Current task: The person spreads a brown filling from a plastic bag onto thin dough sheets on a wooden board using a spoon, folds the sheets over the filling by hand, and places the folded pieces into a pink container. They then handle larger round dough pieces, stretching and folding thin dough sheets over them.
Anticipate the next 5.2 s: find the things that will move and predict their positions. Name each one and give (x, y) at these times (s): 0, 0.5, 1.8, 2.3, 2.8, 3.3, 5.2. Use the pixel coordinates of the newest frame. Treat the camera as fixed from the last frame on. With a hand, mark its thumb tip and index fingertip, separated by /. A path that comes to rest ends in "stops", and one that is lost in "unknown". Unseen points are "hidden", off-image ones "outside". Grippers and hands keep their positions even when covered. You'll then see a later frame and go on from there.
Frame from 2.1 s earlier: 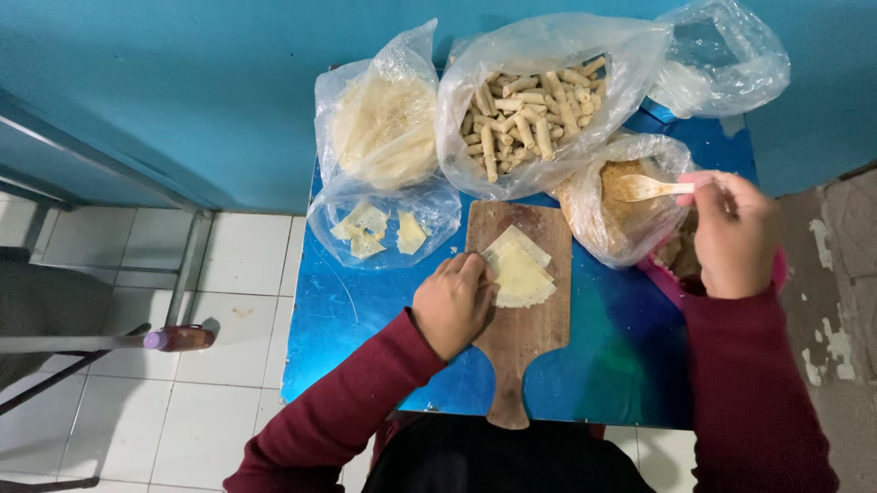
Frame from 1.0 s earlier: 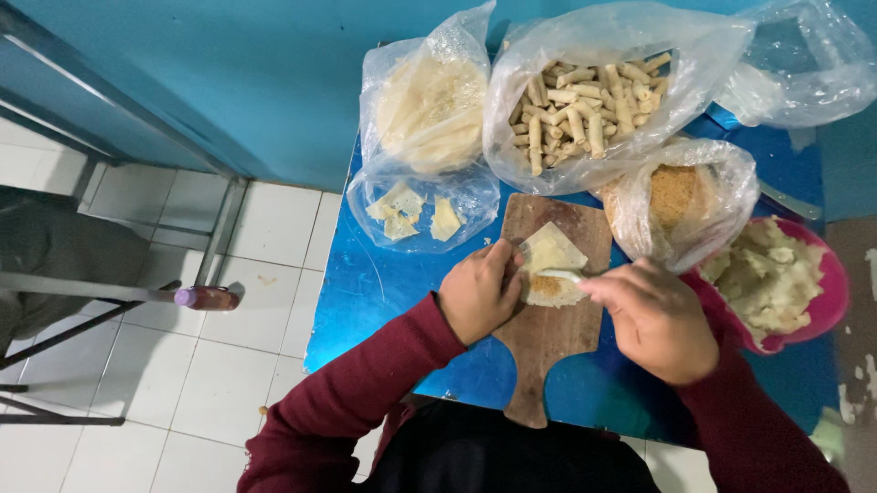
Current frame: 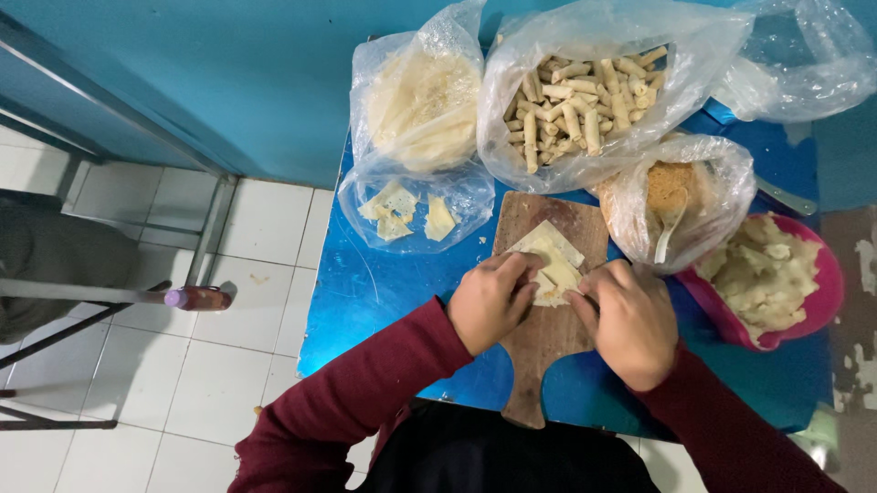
thin dough sheet: (554, 274) (554, 296) (612, 383) (532, 410) (542, 387) (531, 276) hidden
left hand: (534, 286)/(536, 262) (537, 308)/(545, 297) (595, 400)/(598, 383) (518, 408)/(518, 408) (532, 370)/(532, 363) (529, 289)/(530, 281) unknown
right hand: (569, 297)/(586, 289) (565, 313)/(557, 300) (619, 408)/(613, 394) (544, 413)/(546, 407) (564, 374)/(557, 368) (555, 291)/(550, 281) (585, 329)/(585, 317)

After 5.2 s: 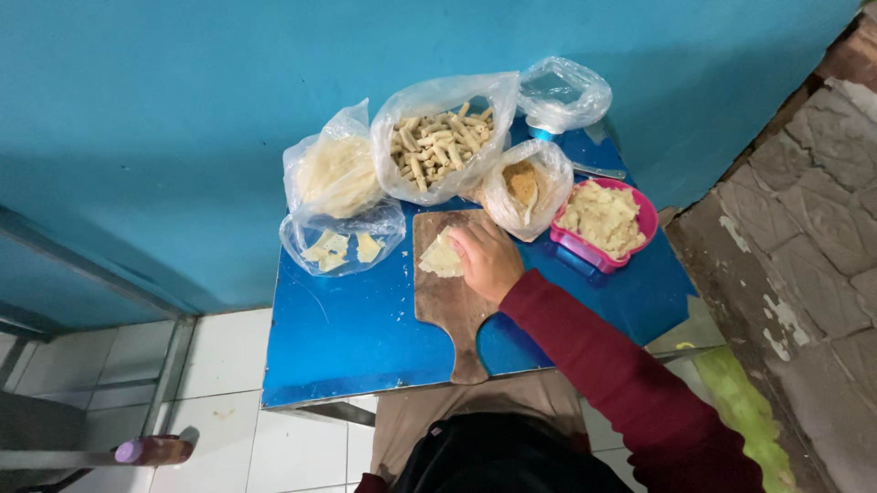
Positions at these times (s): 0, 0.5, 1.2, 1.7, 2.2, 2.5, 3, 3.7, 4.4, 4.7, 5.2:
right hand: (454, 243)/(452, 234) (455, 217)/(452, 209) (515, 167)/(462, 188) (575, 244)/(585, 224) (570, 250)/(574, 245) (573, 251)/(581, 240) (569, 247)/(577, 233) (475, 246)/(448, 233) (479, 229)/(446, 216) (485, 250)/(445, 237) (490, 262)/(445, 243)

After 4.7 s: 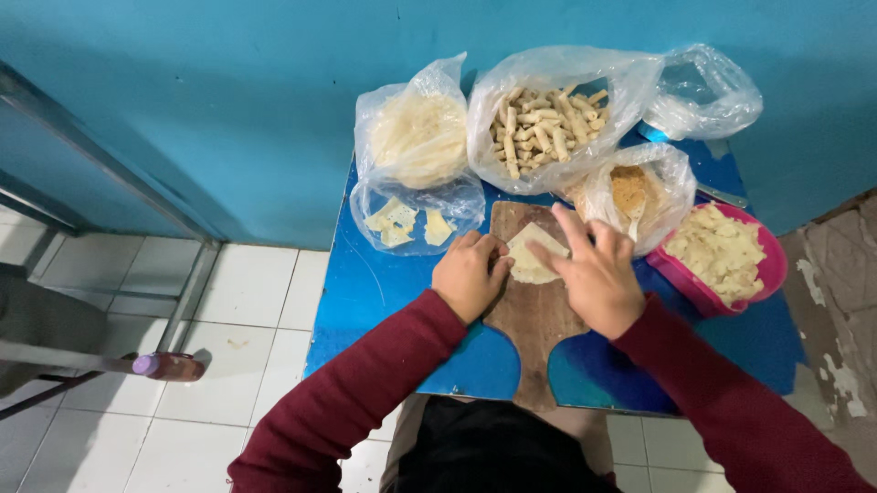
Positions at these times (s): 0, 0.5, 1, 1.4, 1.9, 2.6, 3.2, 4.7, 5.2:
white plastic spoon: (636, 218) (636, 218) (636, 218) (636, 218) (647, 217) (643, 190) (636, 197) (649, 209) (651, 211)
left hand: (508, 260)/(500, 254) (501, 255)/(500, 253) (503, 256)/(499, 252) (510, 262)/(502, 250) (508, 264)/(499, 258) (513, 266)/(502, 254) (511, 266)/(503, 256) (638, 429)/(664, 444) unknown
right hand: (573, 269)/(530, 245) (574, 282)/(527, 251) (578, 284)/(531, 256) (608, 287)/(582, 270) (636, 224)/(641, 213) (655, 187)/(653, 187) (650, 194)/(646, 189) (681, 208)/(672, 200) (683, 210)/(675, 208)

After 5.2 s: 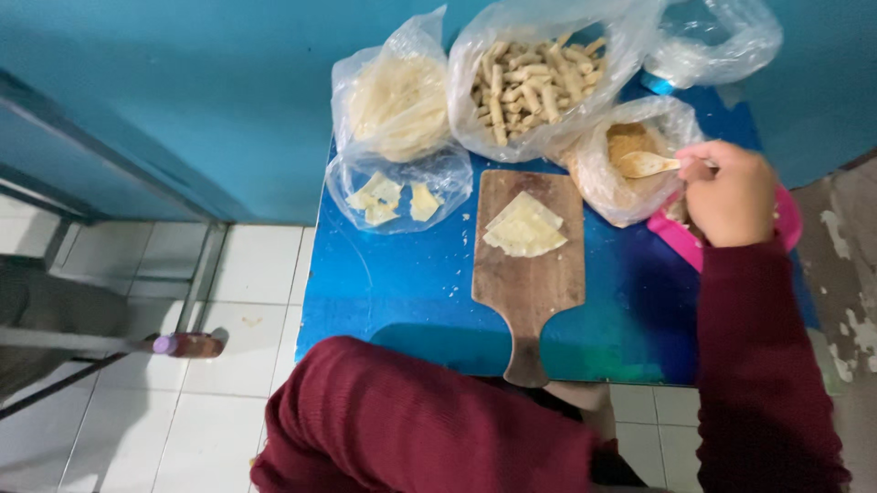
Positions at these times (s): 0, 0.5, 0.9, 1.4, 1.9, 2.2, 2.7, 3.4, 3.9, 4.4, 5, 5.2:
white plastic spoon: (655, 164) (652, 164) (664, 154) (660, 155) (561, 213) (544, 216) (629, 167) (647, 175) stops
right hand: (691, 161)/(683, 159) (696, 163)/(685, 160) (701, 150)/(694, 146) (708, 150)/(697, 146) (596, 203)/(587, 198) (589, 220)/(567, 215) (664, 182)/(644, 175) (552, 240)/(562, 237) (574, 220)/(561, 194) (539, 240)/(538, 212) (539, 236)/(544, 231) (537, 231)/(546, 225)

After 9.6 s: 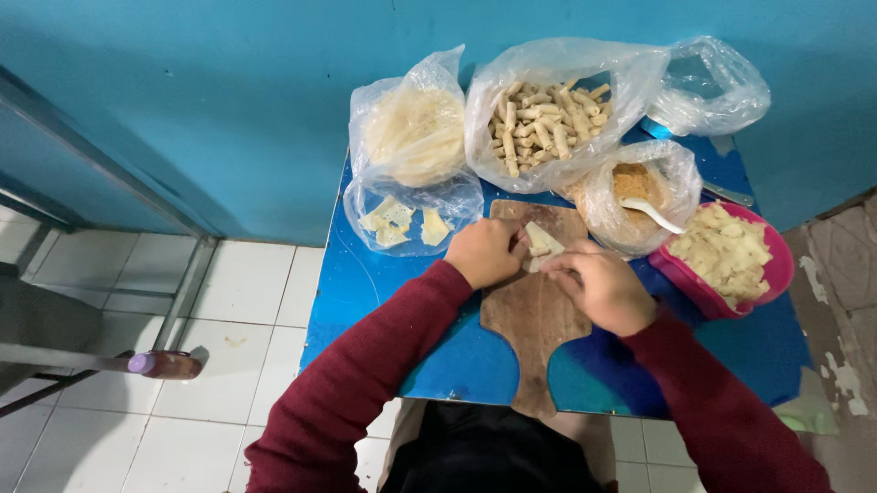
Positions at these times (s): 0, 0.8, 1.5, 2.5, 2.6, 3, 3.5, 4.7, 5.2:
thin dough sheet: (540, 256) (530, 252) (534, 250) (536, 250) (535, 253) (528, 253) (522, 251) (545, 251) hidden
left hand: (522, 245)/(520, 242) (519, 249)/(517, 244) (523, 243)/(522, 239) (526, 289)/(527, 263) (527, 299)/(527, 274) (526, 296)/(523, 282) (523, 297)/(521, 281) (405, 480)/(401, 483) (401, 474)/(404, 477)
right hand: (552, 279)/(545, 268) (541, 256)/(547, 249) (543, 247)/(543, 241) (537, 245)/(541, 242) (536, 242)/(538, 239) (536, 243)/(533, 240) (538, 240)/(527, 229) (561, 242)/(556, 241) (612, 170)/(608, 135)

